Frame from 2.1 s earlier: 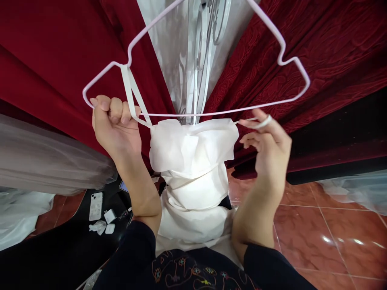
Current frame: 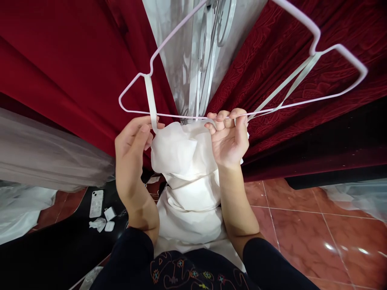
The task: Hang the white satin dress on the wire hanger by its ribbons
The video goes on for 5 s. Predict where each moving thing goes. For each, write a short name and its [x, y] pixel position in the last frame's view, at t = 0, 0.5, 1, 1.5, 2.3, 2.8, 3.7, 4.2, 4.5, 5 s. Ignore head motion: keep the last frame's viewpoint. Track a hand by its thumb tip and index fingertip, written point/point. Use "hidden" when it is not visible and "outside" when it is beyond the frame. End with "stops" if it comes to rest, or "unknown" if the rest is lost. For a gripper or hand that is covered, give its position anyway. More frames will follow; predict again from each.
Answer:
pale pink wire hanger: [227, 60] [221, 60] [217, 61] [212, 58] [207, 58] [208, 60] [223, 64] [218, 64] [216, 62] [214, 59]
white satin dress with ribbon loops: [190, 185] [192, 184] [195, 183] [198, 182] [198, 183] [197, 183] [193, 183] [190, 184] [190, 186] [193, 183]
left hand: [145, 121]/[158, 119] [107, 115]/[118, 106] [129, 111]/[143, 121] [125, 115]/[144, 125] [122, 112]/[141, 123] [123, 112]/[141, 122] [116, 116]/[120, 106] [142, 88]/[131, 82] [114, 88]/[115, 74] [97, 115]/[123, 126]
right hand: [244, 115]/[229, 120] [236, 117]/[227, 119] [253, 122]/[240, 116] [250, 107]/[260, 112] [267, 101]/[259, 113] [334, 99]/[331, 82] [289, 102]/[258, 114] [279, 101]/[254, 113] [275, 102]/[250, 114] [284, 97]/[257, 101]

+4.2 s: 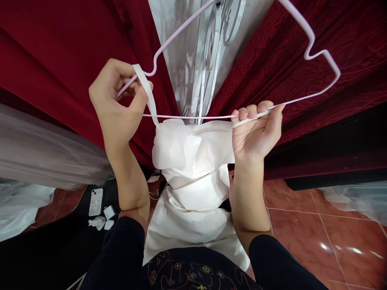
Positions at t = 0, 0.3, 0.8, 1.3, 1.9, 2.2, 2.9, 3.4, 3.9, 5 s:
pale pink wire hanger: [227, 63] [225, 61] [223, 58] [222, 56] [223, 57] [223, 58] [217, 62] [220, 61] [223, 63] [224, 61]
left hand: [148, 86]/[137, 80] [118, 86]/[121, 71] [101, 112]/[127, 124] [99, 102]/[121, 117] [106, 104]/[125, 119] [112, 105]/[129, 120] [143, 131]/[162, 130] [113, 133]/[113, 110] [134, 114]/[141, 99] [143, 114]/[137, 115]
right hand: [286, 102]/[259, 114] [281, 103]/[255, 115] [291, 98]/[263, 102] [336, 102]/[356, 70] [358, 85]/[336, 95] [268, 108]/[240, 111] [273, 114]/[240, 126] [275, 115]/[238, 122] [268, 110]/[241, 123] [296, 103]/[291, 106]

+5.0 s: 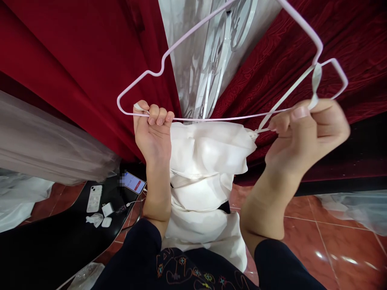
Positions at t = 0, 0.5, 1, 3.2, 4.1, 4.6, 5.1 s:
pale pink wire hanger: [233, 64] [231, 63] [231, 64] [242, 64] [230, 61] [237, 62] [236, 63]
left hand: [150, 112]/[145, 113] [153, 113]/[145, 112] [154, 114]/[146, 113] [153, 89]/[158, 93] [115, 104]/[133, 117] stops
right hand: [301, 108]/[295, 111] [342, 96]/[373, 56] [354, 119]/[347, 100] [267, 106]/[261, 109] [304, 127]/[307, 107] [355, 72]/[353, 66] [307, 81]/[327, 60]

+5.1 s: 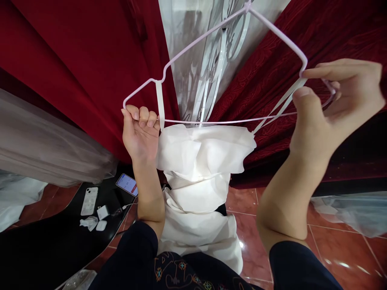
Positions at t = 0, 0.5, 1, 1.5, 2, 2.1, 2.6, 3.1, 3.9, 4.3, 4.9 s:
pale pink wire hanger: [233, 72] [230, 71] [241, 73] [231, 75] [227, 76] [222, 75] [229, 75] [232, 73] [237, 76] [238, 73] [233, 76]
left hand: [120, 106]/[136, 121] [118, 104]/[138, 121] [148, 121]/[163, 121] [61, 101]/[93, 92] [145, 114]/[162, 116] [144, 114]/[159, 125] [149, 114]/[161, 126] [146, 114]/[159, 125] [151, 118]/[165, 126] [122, 121]/[116, 106] [158, 115]/[170, 94]
right hand: [296, 91]/[312, 73] [260, 117]/[233, 120] [301, 112]/[258, 133] [279, 115]/[247, 133] [276, 117]/[245, 133] [267, 118]/[241, 127] [257, 120]/[251, 125] [327, 127]/[330, 94] [294, 110]/[275, 119] [289, 105]/[266, 118] [273, 107]/[259, 116]

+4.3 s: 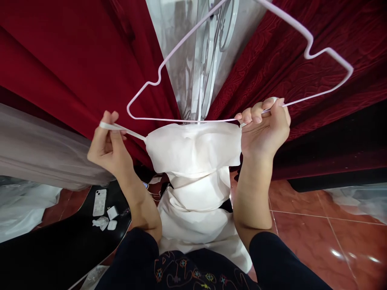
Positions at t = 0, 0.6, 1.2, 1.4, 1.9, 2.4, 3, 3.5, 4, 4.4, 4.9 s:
pale pink wire hanger: [230, 64] [222, 68] [215, 68] [217, 66] [219, 64] [212, 67] [226, 64] [228, 69] [230, 65] [222, 69] [219, 69]
left hand: [115, 126]/[107, 112] [149, 118]/[157, 95] [105, 117]/[123, 125] [106, 112]/[122, 127] [104, 109]/[117, 121] [104, 110]/[122, 120] [114, 109]/[127, 121] [139, 120]/[149, 117] [81, 101]/[97, 86] [123, 112]/[135, 115] [118, 112]/[133, 122]
right hand: [289, 94]/[264, 110] [271, 97]/[257, 108] [270, 104]/[261, 99] [287, 115]/[283, 93] [327, 64]/[322, 58] [273, 94]/[294, 60] [279, 115]/[255, 106] [288, 109]/[266, 120] [288, 106]/[261, 120] [286, 105]/[260, 120] [262, 108]/[252, 127]

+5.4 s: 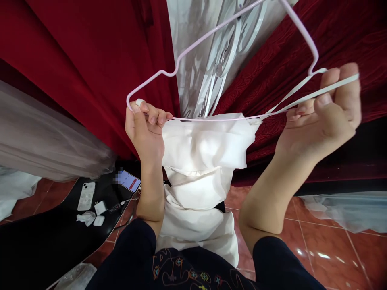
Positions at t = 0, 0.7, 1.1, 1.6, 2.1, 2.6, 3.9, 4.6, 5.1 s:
pale pink wire hanger: [239, 64] [240, 70] [252, 69] [257, 69] [242, 71] [248, 72] [243, 67] [247, 69] [249, 71]
white satin dress with ribbon loops: [200, 180] [199, 182] [201, 182] [205, 182] [208, 182] [205, 182] [204, 182] stops
left hand: [133, 101]/[149, 114] [134, 98]/[147, 112] [140, 103]/[150, 114] [145, 111]/[153, 105] [178, 128]/[152, 80] [174, 88]/[183, 72] [140, 100]/[145, 109] [143, 100]/[146, 110] [147, 103]/[150, 111]
right hand: [321, 103]/[348, 70] [312, 124]/[325, 107] [295, 116]/[283, 105] [298, 112]/[282, 120] [286, 113]/[271, 121] [281, 114]/[271, 120] [333, 124]/[365, 103] unknown

